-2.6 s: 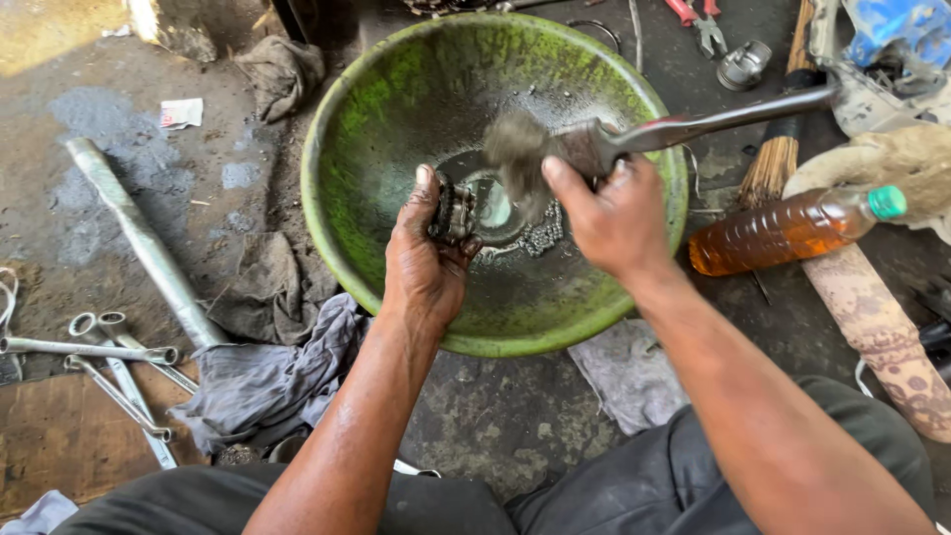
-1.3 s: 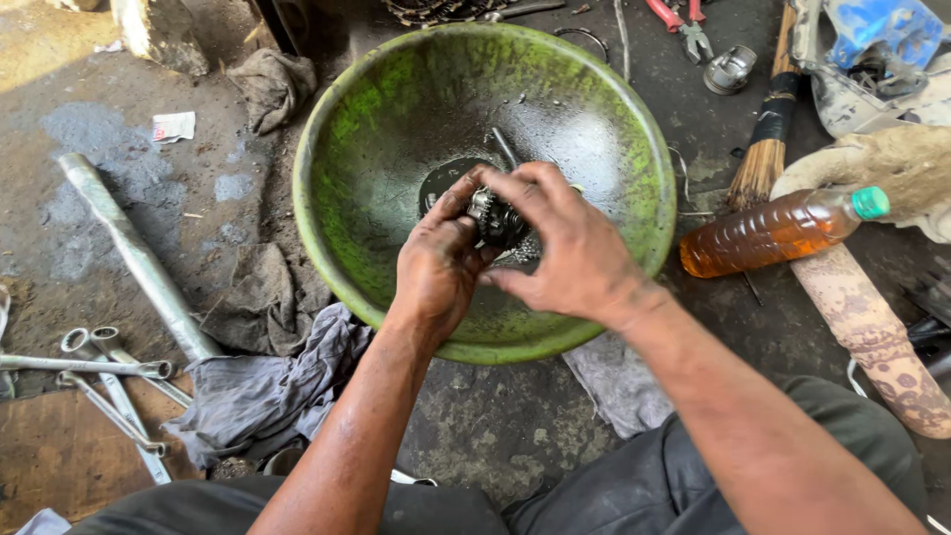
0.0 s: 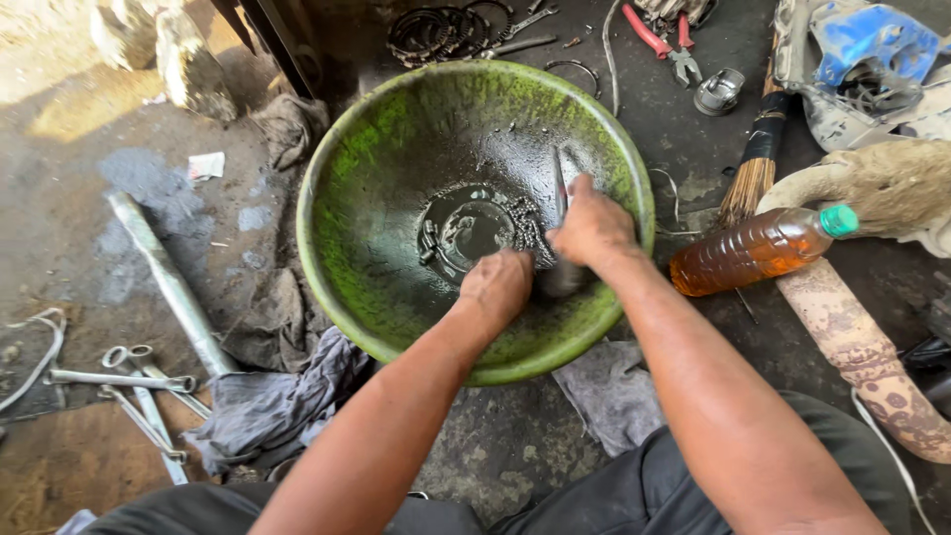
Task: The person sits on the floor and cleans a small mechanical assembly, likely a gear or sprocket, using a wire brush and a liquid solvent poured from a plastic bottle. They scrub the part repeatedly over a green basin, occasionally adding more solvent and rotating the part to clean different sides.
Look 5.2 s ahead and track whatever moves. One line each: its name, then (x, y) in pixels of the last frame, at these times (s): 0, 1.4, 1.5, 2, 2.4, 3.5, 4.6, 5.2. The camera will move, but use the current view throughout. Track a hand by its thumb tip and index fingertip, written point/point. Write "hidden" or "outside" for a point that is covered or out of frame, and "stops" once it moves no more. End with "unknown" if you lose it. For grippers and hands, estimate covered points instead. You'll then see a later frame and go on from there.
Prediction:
long-handled cleaning brush: (562, 223) (550, 202) (547, 208) (617, 177) (625, 154) (628, 153) (513, 264) (529, 222)
dark metal timing chain: (523, 230) (470, 256) (477, 205) (481, 199) (500, 214) (503, 216) (508, 172) (462, 217)
left hand: (515, 269)/(514, 271) (437, 134)/(427, 160) (431, 123)/(423, 149) (443, 147)/(443, 174) (464, 154)/(466, 165) (441, 143)/(460, 146) (389, 52)/(432, 61) (527, 303)/(523, 238)
right hand: (552, 240)/(577, 191) (530, 220)/(530, 195) (536, 220)/(534, 200) (598, 191)/(598, 174) (590, 185)/(590, 161) (584, 182)/(589, 178) (507, 309)/(488, 281) (538, 274)/(508, 268)

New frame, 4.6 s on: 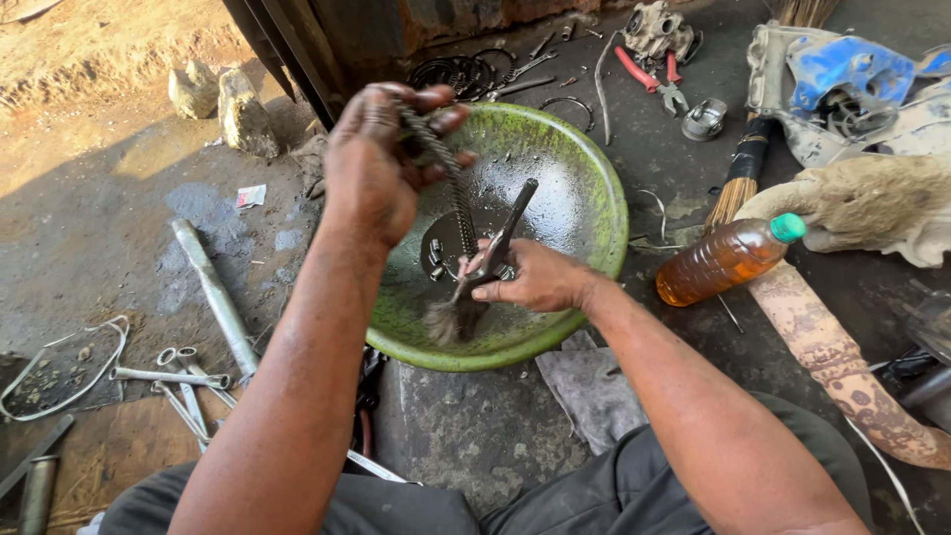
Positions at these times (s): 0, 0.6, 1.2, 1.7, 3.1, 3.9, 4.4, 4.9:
long-handled cleaning brush: (487, 263) (489, 222) (494, 214) (520, 191) (509, 209) (460, 245) (471, 256) (544, 222)
dark metal timing chain: (450, 171) (434, 213) (422, 245) (452, 273) (428, 282) (411, 236) (406, 226) (429, 210)
left hand: (369, 93)/(400, 98) (497, 293)/(494, 241) (412, 236)/(416, 232) (464, 283)/(467, 268) (407, 242)/(406, 242) (393, 223)/(412, 207) (376, 214)/(398, 191) (380, 177)/(420, 165)
right hand: (479, 298)/(464, 276) (492, 259)/(473, 259) (485, 229)/(494, 225) (499, 209)/(510, 204) (474, 227)/(488, 233) (436, 251)/(444, 248) (450, 258)/(462, 259) (495, 239)/(507, 247)

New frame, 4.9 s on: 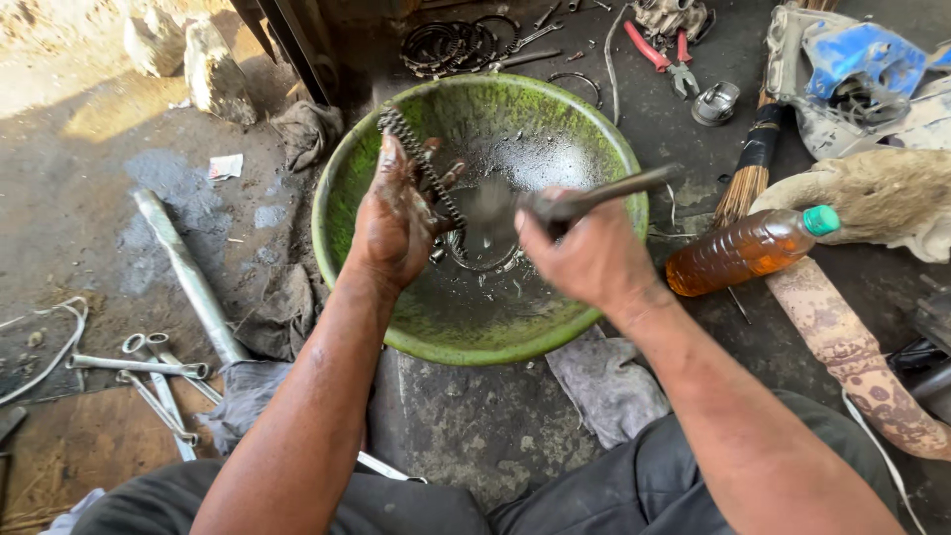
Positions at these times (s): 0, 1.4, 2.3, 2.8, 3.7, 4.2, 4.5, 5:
long-handled cleaning brush: (572, 204) (614, 151) (554, 184) (584, 173) (534, 185) (515, 211) (546, 133) (602, 43)
dark metal timing chain: (434, 184) (474, 247) (466, 255) (471, 220) (469, 232) (409, 223) (442, 144) (483, 153)
left hand: (380, 144)/(422, 130) (455, 203)/(494, 211) (473, 213)/(478, 202) (460, 218)/(454, 200) (428, 170)/(454, 177) (387, 178)/(404, 182) (424, 103)/(451, 99) (469, 94)/(507, 83)
right hand: (517, 222)/(527, 230) (569, 186)/(573, 177) (538, 193)/(542, 179) (548, 191)/(551, 185) (514, 215)/(519, 216) (503, 236)/(512, 226) (522, 144)/(495, 146) (560, 70)/(545, 76)

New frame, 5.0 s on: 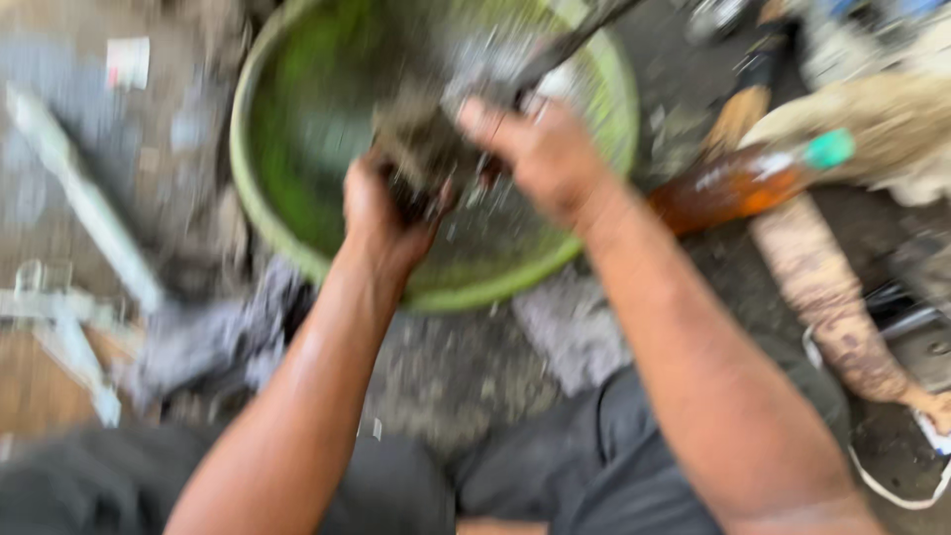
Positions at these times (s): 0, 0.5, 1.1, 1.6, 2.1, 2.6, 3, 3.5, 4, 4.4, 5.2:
long-handled cleaning brush: (508, 89) (431, 242) (464, 223) (435, 251) (471, 224) (435, 267) (406, 269) (494, 198) (420, 248) (466, 208) (466, 220)
dark metal timing chain: (409, 193) (390, 294) (350, 285) (365, 293) (363, 264) (374, 249) (371, 247) (351, 263) (379, 292) (384, 277) (385, 286)
left hand: (388, 136)/(426, 123) (373, 243)/(404, 246) (324, 237)/(376, 242) (326, 231)/(388, 249) (343, 241)/(369, 239) (330, 233)/(379, 234) (340, 245)/(359, 224) (319, 240)/(342, 222) (315, 234)/(384, 221) (317, 234)/(388, 223) (352, 257)/(384, 233)
right hand: (469, 117)/(458, 121) (416, 255)/(406, 249) (424, 243)/(412, 240) (409, 251)/(406, 255) (427, 246)/(423, 244) (419, 249)/(407, 241) (404, 263)/(402, 257) (431, 237)/(438, 237) (404, 253)/(415, 254) (435, 231)/(448, 230) (426, 234)/(435, 230)

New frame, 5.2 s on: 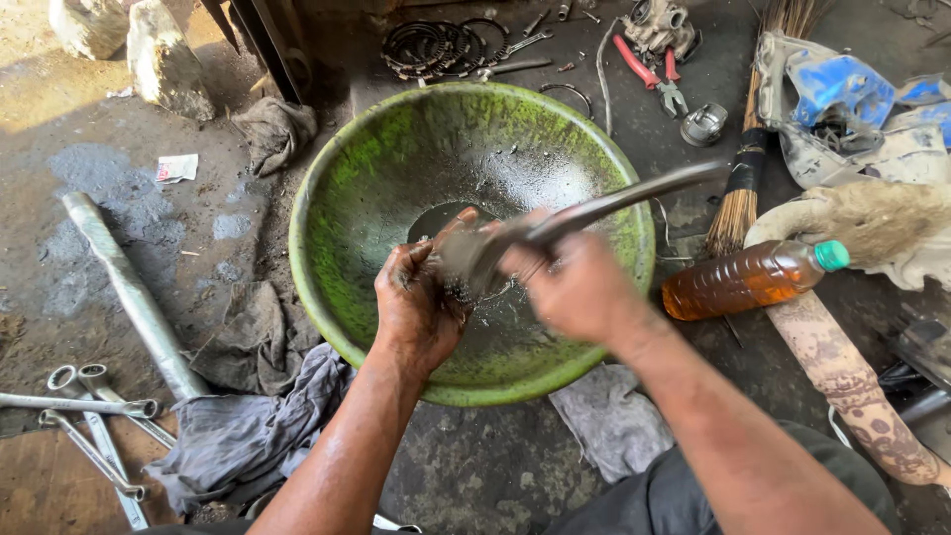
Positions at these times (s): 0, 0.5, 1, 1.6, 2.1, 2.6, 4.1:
long-handled cleaning brush: (565, 221) (548, 235) (617, 185) (546, 230) (559, 259) (549, 216) (512, 270)
dark metal timing chain: (456, 282) (425, 237) (436, 251) (472, 278) (471, 291) (453, 258) (416, 262)
left hand: (427, 249)/(458, 225) (444, 248)/(417, 194) (436, 236)/(431, 225) (407, 221)/(473, 214) (384, 218)/(481, 227) (377, 210)/(455, 203) (384, 235)/(391, 219)
right hand: (519, 232)/(527, 229) (506, 258)/(491, 252) (542, 216)/(539, 197) (521, 228)/(516, 229) (524, 234)/(516, 228) (521, 229)/(519, 231) (483, 268)/(476, 260)

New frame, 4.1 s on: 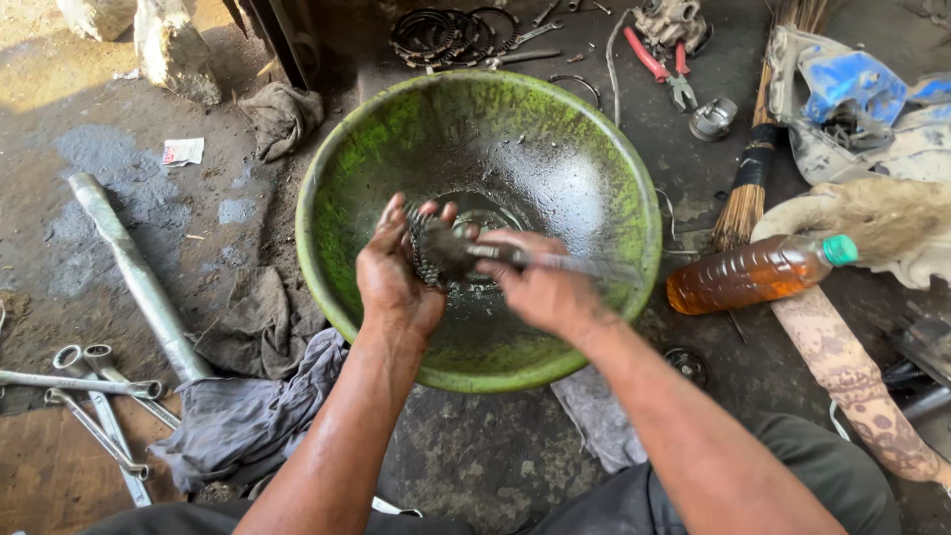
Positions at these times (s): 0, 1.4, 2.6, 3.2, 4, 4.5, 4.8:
long-handled cleaning brush: (517, 257) (633, 201) (564, 218) (563, 222) (589, 199) (543, 235) (561, 224)
dark metal timing chain: (423, 250) (671, 192) stops
small metal rollers: hidden (441, 237) (440, 250) (447, 238) (454, 223) (433, 250) (424, 248)
left hand: (394, 219)/(401, 204) (446, 248)/(431, 224) (468, 252)/(470, 240) (464, 253)/(475, 235) (444, 223)/(437, 223) (428, 215)/(422, 223) (411, 215)/(430, 201)
right hand: (489, 254)/(482, 246) (607, 226)/(611, 233) (518, 234)/(516, 224) (517, 234)/(513, 230) (531, 217)/(533, 213) (494, 233)/(499, 227) (504, 234)/(504, 229)

